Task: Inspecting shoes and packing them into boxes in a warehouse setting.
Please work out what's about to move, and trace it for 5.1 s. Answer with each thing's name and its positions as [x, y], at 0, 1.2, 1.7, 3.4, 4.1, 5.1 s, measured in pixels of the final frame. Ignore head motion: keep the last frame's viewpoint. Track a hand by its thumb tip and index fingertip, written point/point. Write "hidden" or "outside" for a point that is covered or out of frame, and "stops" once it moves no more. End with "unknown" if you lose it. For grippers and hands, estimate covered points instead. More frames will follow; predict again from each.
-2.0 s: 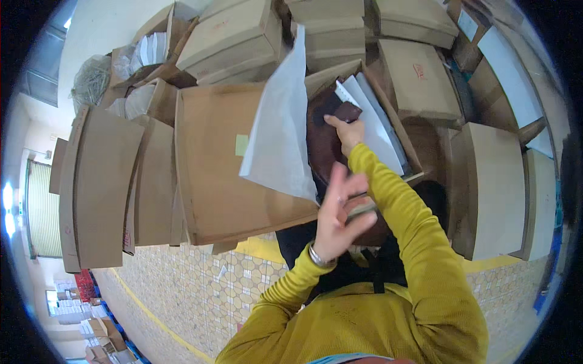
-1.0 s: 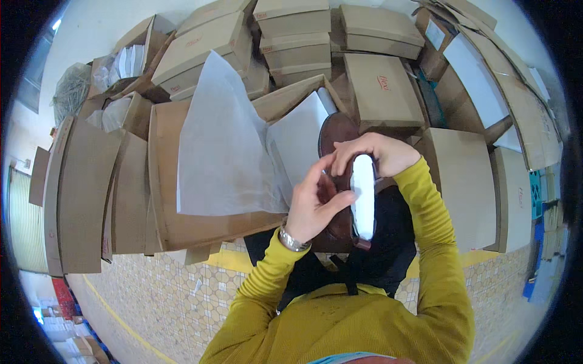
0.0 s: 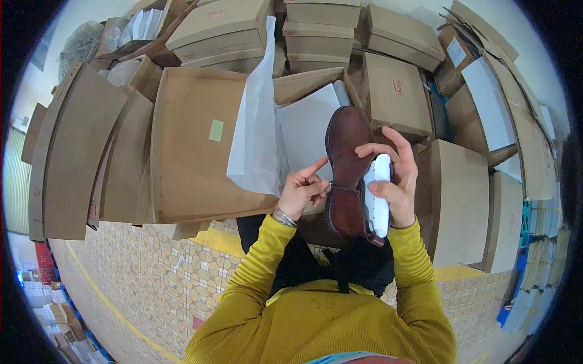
brown leather ankle boot: [353, 180] [361, 172] [366, 167] [378, 178] [362, 175] [364, 127]
translucent white tissue paper: [255, 127] [255, 127] [255, 127] [255, 127] [255, 127] [237, 121]
left hand: [327, 184]/[325, 160] [370, 129]/[356, 95] [374, 122]/[361, 89] [364, 194]/[349, 179] [379, 220]/[370, 212] [212, 145]/[196, 129]
right hand: [375, 183]/[382, 130] [401, 159]/[388, 147] [405, 152]/[394, 143] [405, 200]/[417, 167] [389, 200]/[406, 166] [387, 100]/[387, 88]

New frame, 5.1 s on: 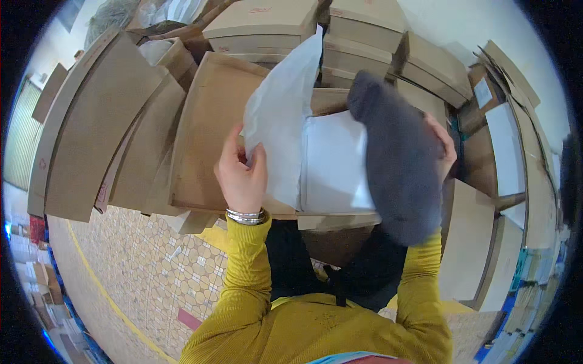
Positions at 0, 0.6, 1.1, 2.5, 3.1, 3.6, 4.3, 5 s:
brown leather ankle boot: [401, 159] [325, 156] hidden hidden hidden hidden hidden hidden
cardboard Flexi shoebox with hinged lid: [342, 159] [342, 159] [338, 152] [360, 187] [350, 169] [367, 160] [367, 158] [348, 171]
translucent white tissue paper: [281, 127] [311, 99] [407, 144] stops
left hand: [256, 148]/[241, 128] [286, 154]/[280, 131] [310, 238]/[317, 220] [305, 273]/[305, 243] [298, 158]/[304, 147] [322, 109]/[336, 121] [316, 108]/[328, 122] [331, 225]/[314, 197]
right hand: [426, 137]/[428, 127] [348, 127]/[359, 112] [392, 142]/[390, 136] [410, 219]/[404, 189] [407, 161]/[393, 161] [422, 151]/[403, 148] [421, 144]/[401, 143] [421, 157]/[430, 152]

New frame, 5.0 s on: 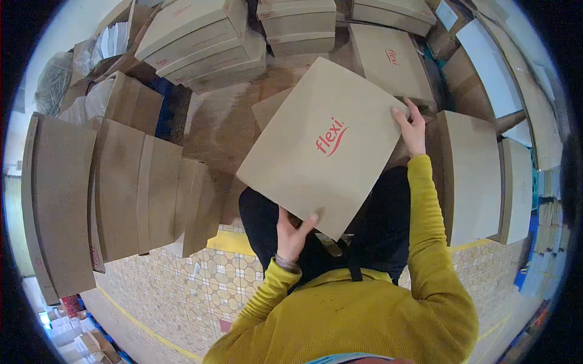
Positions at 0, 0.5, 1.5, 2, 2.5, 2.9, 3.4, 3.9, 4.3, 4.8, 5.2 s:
brown leather ankle boot: hidden hidden [302, 131] [312, 125] [318, 143] [316, 145] [277, 184] [266, 195] [264, 192] [262, 190] [250, 198]
cardboard Flexi shoebox with hinged lid: [323, 146] [309, 133] stops
left hand: [315, 217]/[289, 192] [220, 147]/[195, 138] [292, 155]/[276, 131] [285, 147]/[280, 120] [333, 150]/[314, 137] [321, 154]/[313, 152] [268, 199]/[263, 188] [256, 173]/[232, 143] [244, 152]/[225, 132] [240, 145]/[225, 124] [232, 155]/[221, 134]
right hand: [399, 110]/[409, 100] [339, 227]/[349, 206] [327, 153]/[343, 122] [297, 179]/[289, 130] [350, 135]/[348, 81] [356, 136]/[344, 69] [300, 174]/[269, 115] [274, 190]/[261, 141] [273, 189]/[255, 151] [272, 188]/[253, 153] [263, 204]/[236, 178]

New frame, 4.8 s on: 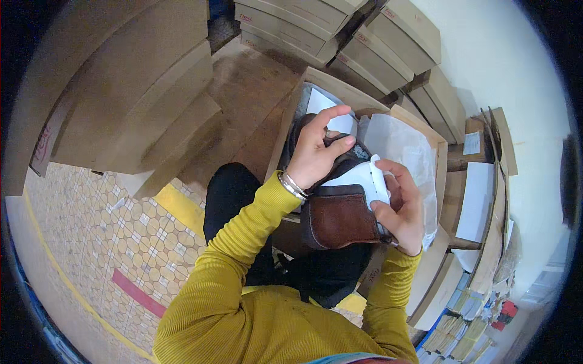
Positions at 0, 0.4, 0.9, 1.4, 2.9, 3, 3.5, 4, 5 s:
brown leather ankle boot: [342, 196] [328, 196] [309, 194] [305, 196] [355, 160] [357, 157] [362, 165] [371, 185] [378, 194]
left hand: [351, 141]/[350, 111] [340, 145]/[334, 114] [325, 144]/[316, 114] [290, 173]/[285, 143] [292, 196]/[300, 155] [296, 186]/[305, 152] [313, 181]/[339, 138] [322, 183]/[336, 158] [367, 222]/[342, 152]
right hand: [377, 207]/[379, 165] [366, 217]/[364, 179] [353, 218]/[348, 179] [352, 221]/[353, 180] [345, 211]/[345, 189] [343, 212]/[343, 196] [376, 129]/[390, 119] [392, 143]/[399, 137] [376, 233]/[392, 213]

